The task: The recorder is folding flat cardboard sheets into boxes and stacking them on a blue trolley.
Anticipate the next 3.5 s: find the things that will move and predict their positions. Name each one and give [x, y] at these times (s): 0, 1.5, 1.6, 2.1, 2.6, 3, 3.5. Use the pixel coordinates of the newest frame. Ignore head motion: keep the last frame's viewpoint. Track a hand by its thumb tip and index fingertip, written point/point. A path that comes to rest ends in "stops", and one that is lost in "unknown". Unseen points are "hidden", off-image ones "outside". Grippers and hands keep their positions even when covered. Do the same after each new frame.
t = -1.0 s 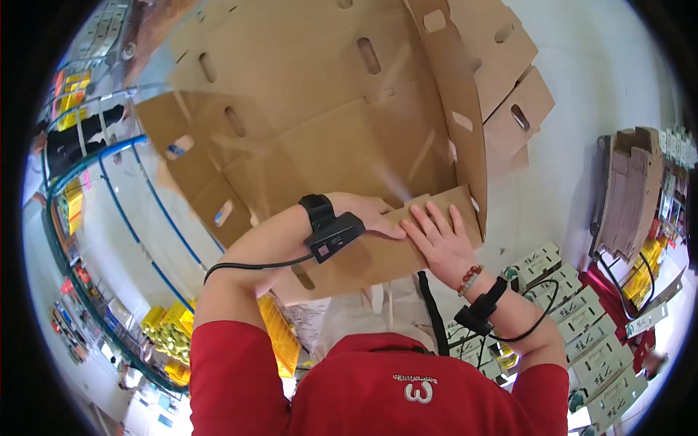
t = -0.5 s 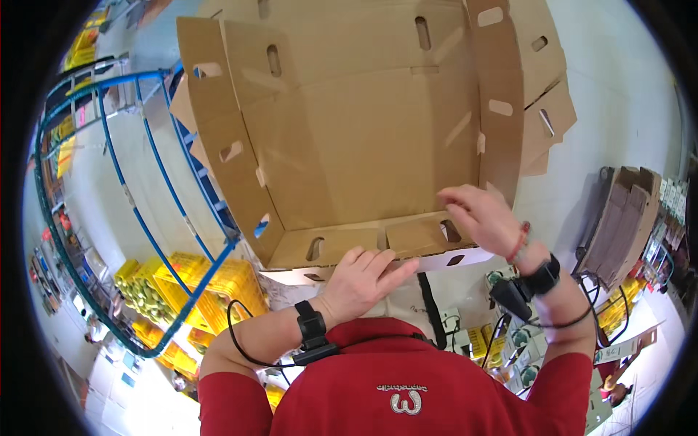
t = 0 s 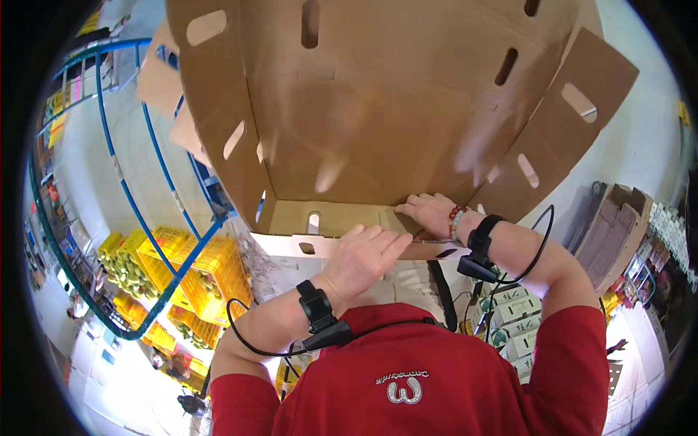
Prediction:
left hand: [392, 255]/[408, 238] [340, 237]/[364, 203] [337, 239]/[361, 204] [324, 231]/[333, 195] [317, 236]/[331, 207] [320, 235]/[332, 208] [320, 239]/[322, 208]
right hand: [418, 234]/[398, 208] [420, 241]/[401, 211] [419, 244]/[404, 213] [430, 236]/[420, 206] [426, 243]/[415, 216] [428, 248]/[420, 212] [415, 248]/[403, 219]

